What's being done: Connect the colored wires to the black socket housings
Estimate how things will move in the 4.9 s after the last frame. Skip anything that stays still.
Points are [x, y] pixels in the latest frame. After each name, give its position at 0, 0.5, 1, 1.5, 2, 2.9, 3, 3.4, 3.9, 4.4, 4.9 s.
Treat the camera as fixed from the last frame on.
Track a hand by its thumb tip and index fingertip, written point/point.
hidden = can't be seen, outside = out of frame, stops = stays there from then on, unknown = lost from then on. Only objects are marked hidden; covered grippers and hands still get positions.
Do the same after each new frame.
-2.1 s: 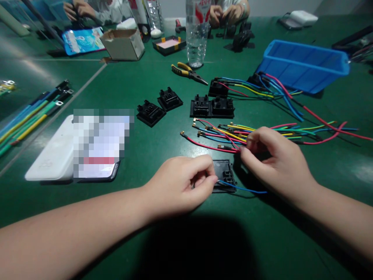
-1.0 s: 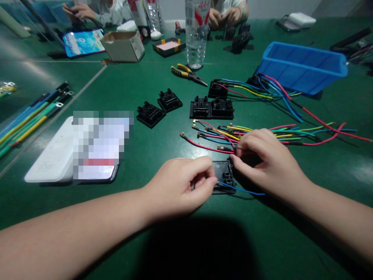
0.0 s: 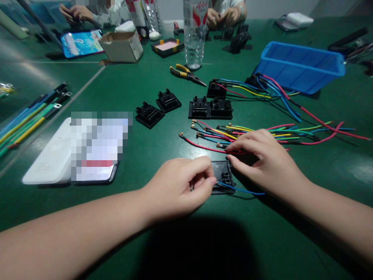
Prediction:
black socket housing: [221, 177] [220, 177] [217, 177] [217, 177] [217, 177] [217, 177] [217, 177] [217, 177] [217, 177] [216, 175] [212, 172]
thin blue wire: [239, 190] [238, 190] [237, 189] [237, 189] [237, 189] [237, 189] [237, 189] [237, 189] [237, 189] [237, 189] [222, 181]
thick red wire: [207, 149] [208, 150] [211, 143] [208, 144] [209, 141] [226, 153] [228, 155] [224, 161] [223, 164] [223, 165] [225, 167]
left hand: [211, 180]/[208, 186] [210, 176]/[207, 183] [189, 148]/[183, 125] [182, 148]/[182, 127] [180, 143]/[181, 128] [199, 155]/[198, 145] [201, 159]/[201, 148] [206, 164]/[207, 154] [208, 167]/[207, 162] [216, 178]/[213, 159] [210, 174]/[211, 162]
right hand: [229, 156]/[228, 155] [231, 152]/[232, 155] [238, 149]/[236, 153] [242, 146]/[241, 147] [241, 147]/[239, 148] [234, 160]/[232, 158] [236, 162]/[230, 156] [238, 174]/[225, 170] [240, 174]/[221, 170] [237, 177]/[222, 172] [239, 176]/[226, 173]

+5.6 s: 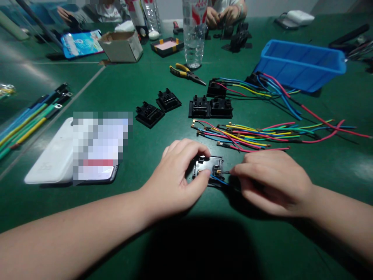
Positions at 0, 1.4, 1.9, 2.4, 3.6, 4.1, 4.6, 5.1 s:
left hand: [206, 170]/[210, 160] [211, 178]/[214, 162] [215, 177]/[215, 159] [215, 176]/[217, 165] [217, 179]/[217, 166] [216, 178]/[218, 166] [217, 181]/[219, 168] [217, 181]/[219, 168]
right hand: [239, 182]/[228, 178] [234, 180]/[238, 191] [237, 177]/[235, 183] [236, 177]/[238, 185] [237, 179]/[238, 187] [238, 178]/[241, 189] [238, 180]/[242, 190] [236, 181]/[239, 191]

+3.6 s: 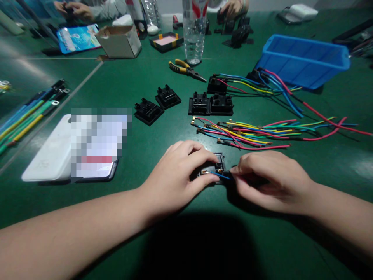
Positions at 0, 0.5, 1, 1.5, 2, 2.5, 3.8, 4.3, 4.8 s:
thick red wire: [227, 171] [228, 171] [228, 172] [229, 173] [233, 176] [239, 176] hidden hidden hidden
right hand: [237, 176]/[238, 185] [238, 176]/[241, 186] [238, 177]/[242, 188] [236, 178]/[239, 189] [232, 178]/[230, 182] [231, 178]/[229, 182] [233, 188]/[237, 198] [229, 189]/[231, 193] [231, 187]/[229, 192]

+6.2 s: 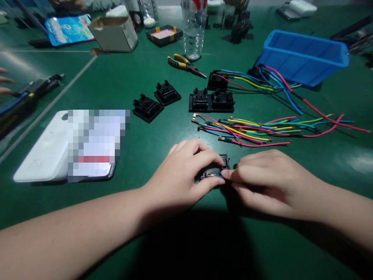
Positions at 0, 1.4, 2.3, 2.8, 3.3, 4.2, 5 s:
right hand: [235, 185]/[241, 197] [236, 183]/[234, 192] [240, 184]/[223, 184] [237, 186]/[252, 199] [232, 185]/[235, 192] [231, 185]/[236, 193] [230, 180]/[224, 181]

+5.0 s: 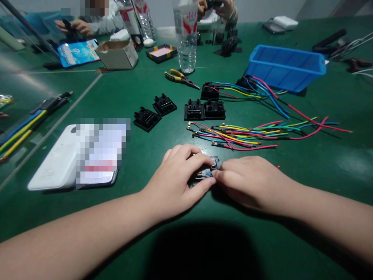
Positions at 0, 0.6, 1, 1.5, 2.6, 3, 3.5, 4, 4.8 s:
thin blue wire: [207, 176] [215, 182] [219, 183] stops
thick red wire: [216, 173] [217, 176] [227, 176] stops
right hand: [222, 182]/[217, 184] [218, 182]/[228, 184] [229, 154]/[230, 155] [232, 145]/[231, 145] [229, 146]/[230, 147] [229, 147]/[227, 145] [232, 148]/[230, 149] [239, 142]/[233, 141] [230, 147]/[226, 143]

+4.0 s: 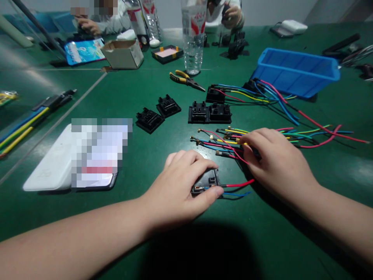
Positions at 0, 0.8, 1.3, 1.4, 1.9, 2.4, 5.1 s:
thick blue wire: [214, 149] [218, 149] [220, 148] [220, 147] [219, 148] [219, 148] [274, 139]
right hand: [246, 149]/[239, 147] [236, 154]/[231, 148] [238, 152]/[237, 148] [237, 151]/[237, 149] [236, 152]/[234, 151] [236, 151]/[234, 151] [256, 145]/[250, 147]

